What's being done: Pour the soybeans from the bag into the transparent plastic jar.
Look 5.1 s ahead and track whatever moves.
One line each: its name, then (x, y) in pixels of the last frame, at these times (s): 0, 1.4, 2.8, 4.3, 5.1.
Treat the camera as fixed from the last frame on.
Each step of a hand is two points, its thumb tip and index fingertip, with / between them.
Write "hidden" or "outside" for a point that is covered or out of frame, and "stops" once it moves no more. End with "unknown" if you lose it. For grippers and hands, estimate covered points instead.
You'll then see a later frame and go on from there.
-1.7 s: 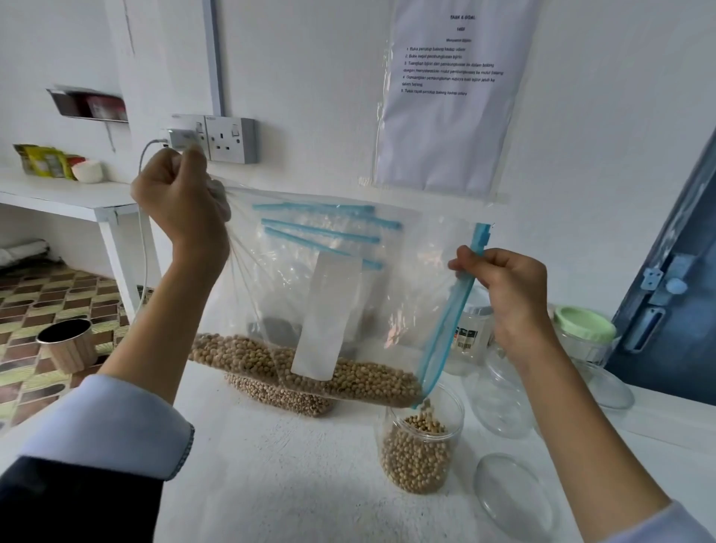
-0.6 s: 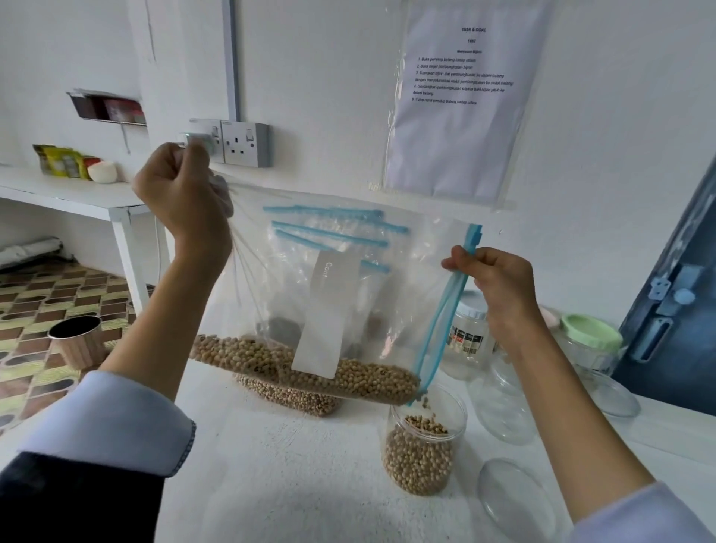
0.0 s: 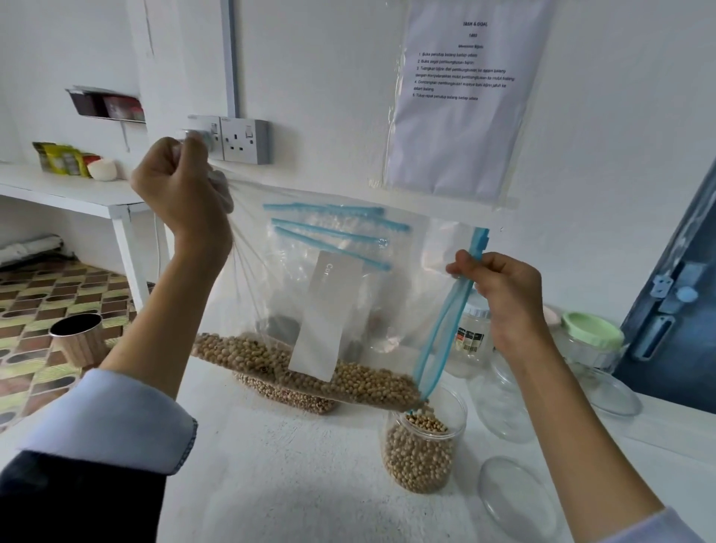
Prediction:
clear zip bag with blue seal and white label: (333, 300) (335, 295) (337, 298) (342, 300) (350, 292)
left hand: (207, 138)/(187, 175) (206, 135)/(184, 173) (214, 138)/(194, 173) (211, 133)/(191, 172) (232, 123)/(208, 161)

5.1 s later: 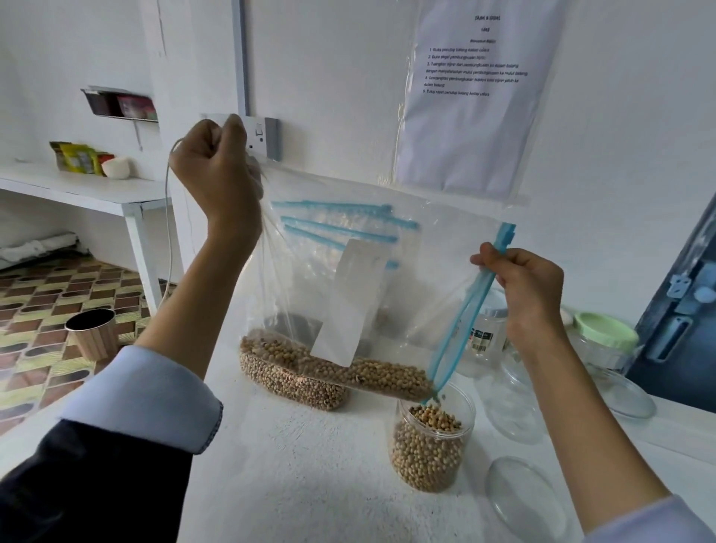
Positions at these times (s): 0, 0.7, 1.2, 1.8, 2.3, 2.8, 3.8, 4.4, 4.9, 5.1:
clear zip bag with blue seal and white label: (358, 289) (356, 286) (355, 288) (345, 284) (347, 284) (352, 291) (381, 292) (377, 289) (364, 283) (362, 282)
left hand: (243, 120)/(219, 158) (231, 121)/(209, 158) (235, 119)/(211, 156) (218, 114)/(192, 150) (220, 117)/(201, 153) (230, 123)/(208, 158) (271, 117)/(247, 154) (272, 115)/(250, 154) (263, 111)/(241, 148) (262, 110)/(237, 147)
right hand: (481, 243)/(481, 252) (479, 239)/(481, 250) (483, 246)/(484, 256) (470, 241)/(467, 251) (478, 239)/(478, 250) (484, 246)/(486, 259) (515, 256)/(514, 266) (501, 248)/(499, 259) (483, 244)/(480, 256) (482, 246)/(480, 255)

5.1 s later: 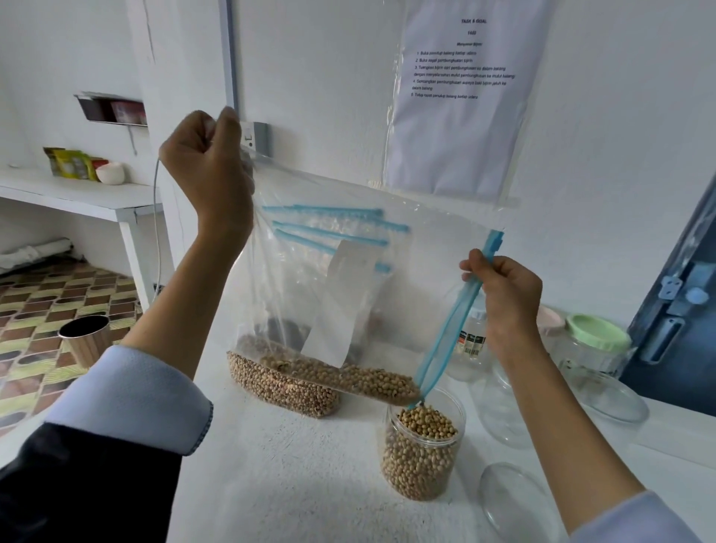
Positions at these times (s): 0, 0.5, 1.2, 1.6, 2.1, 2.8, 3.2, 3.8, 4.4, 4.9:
clear zip bag with blue seal and white label: (347, 289) (349, 290) (350, 288) (349, 289) (360, 293) (354, 290) (356, 292) (361, 294) (352, 291) (358, 296)
left hand: (241, 115)/(214, 153) (246, 100)/(212, 141) (256, 96)/(220, 133) (257, 104)/(223, 140) (263, 114)/(230, 151) (265, 106)/(234, 142) (264, 107)/(230, 143) (271, 111)/(234, 145) (267, 101)/(230, 134) (276, 118)/(245, 148)
right hand: (470, 250)/(467, 260) (476, 256)/(475, 268) (480, 260)/(478, 272) (476, 260)/(475, 274) (492, 262)/(492, 275) (487, 265)/(485, 277) (491, 261)/(488, 275) (499, 265)/(499, 279) (490, 269)/(490, 283) (496, 266)/(496, 281)

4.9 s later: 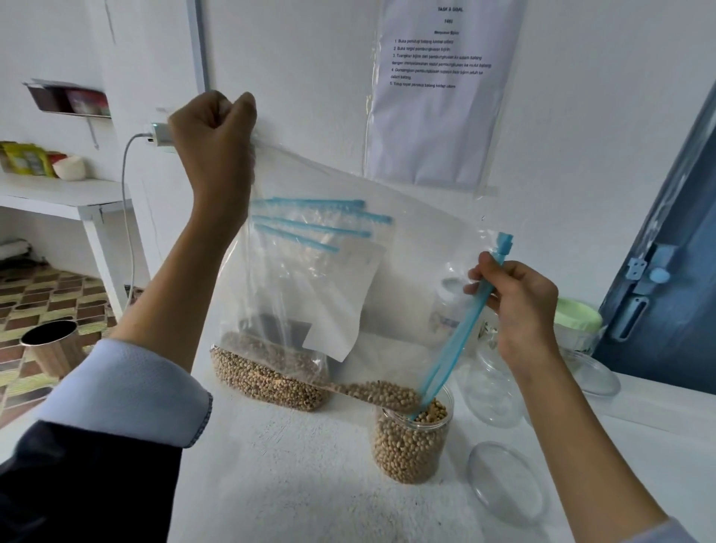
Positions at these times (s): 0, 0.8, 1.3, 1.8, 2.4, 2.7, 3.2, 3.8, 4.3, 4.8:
clear zip bag with blue seal and white label: (347, 287) (348, 282) (352, 282) (354, 283) (363, 281) (366, 282) (375, 287) stops
left hand: (256, 104)/(225, 135) (298, 170)/(299, 139) (268, 208)/(266, 151) (267, 223)/(266, 175) (248, 214)/(242, 225) (249, 211)/(258, 218) (260, 211)/(282, 198) (246, 231)/(246, 235) (236, 231)/(245, 236) (246, 238)/(243, 228)
right hand: (480, 252)/(481, 266) (489, 277)/(489, 284) (492, 286)/(493, 291) (496, 288)/(495, 294) (502, 297)/(503, 301) (506, 299)/(507, 305) (509, 306)/(509, 313) (510, 311)/(510, 318) stops

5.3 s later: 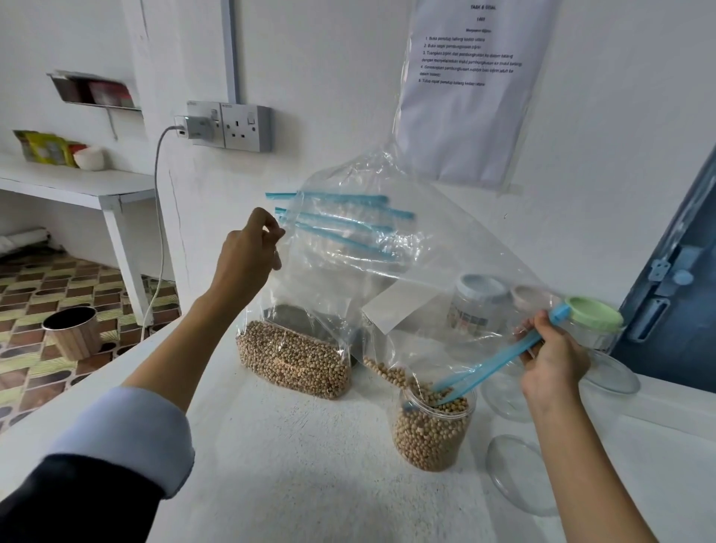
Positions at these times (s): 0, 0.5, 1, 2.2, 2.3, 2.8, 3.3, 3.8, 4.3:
clear zip bag with blue seal and white label: (403, 282) (404, 281) (404, 284) (401, 297) (396, 300) (404, 292) (417, 285) (425, 285) (425, 289)
left hand: (271, 229)/(274, 231) (278, 262)/(279, 245) (282, 251)/(278, 255) (256, 251)/(269, 262) (255, 246)/(270, 256) (266, 228)/(281, 240) (282, 201)/(299, 217) (294, 195)/(310, 211) (299, 192)/(315, 210)
right hand: (534, 309)/(535, 315) (534, 307)/(533, 313) (534, 306)/(533, 311) (522, 269)/(528, 277) (521, 276)/(527, 283) (528, 286)/(533, 292) (539, 293)/(542, 295) (535, 303)/(548, 297) (542, 302)/(551, 298)

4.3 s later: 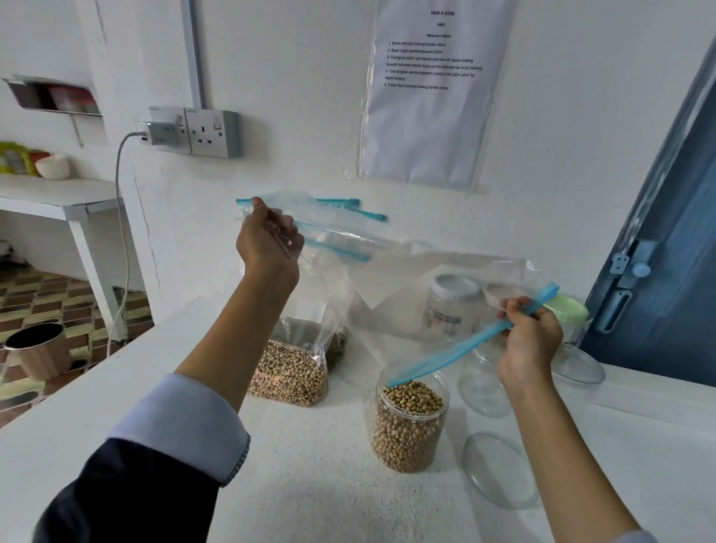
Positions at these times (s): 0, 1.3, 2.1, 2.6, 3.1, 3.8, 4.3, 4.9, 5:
clear zip bag with blue seal and white label: (394, 291) (393, 289) (516, 305) (707, 453) outside outside outside outside outside
long white cardboard box: (640, 390) (640, 390) (640, 390) (640, 390) (640, 390) (640, 390) (640, 390) (657, 392) (662, 393)
left hand: (264, 198)/(279, 216) (262, 194)/(277, 211) (322, 218)/(340, 230) (505, 375)/(509, 394) (632, 429)/(645, 431) (685, 527)/(641, 482) (682, 508)/(648, 457) (659, 492)/(620, 439) (658, 491)/(619, 440)
right hand: (508, 299)/(516, 295) (503, 298)/(510, 297) (624, 285)/(640, 284) outside outside outside outside/(708, 459) outside outside

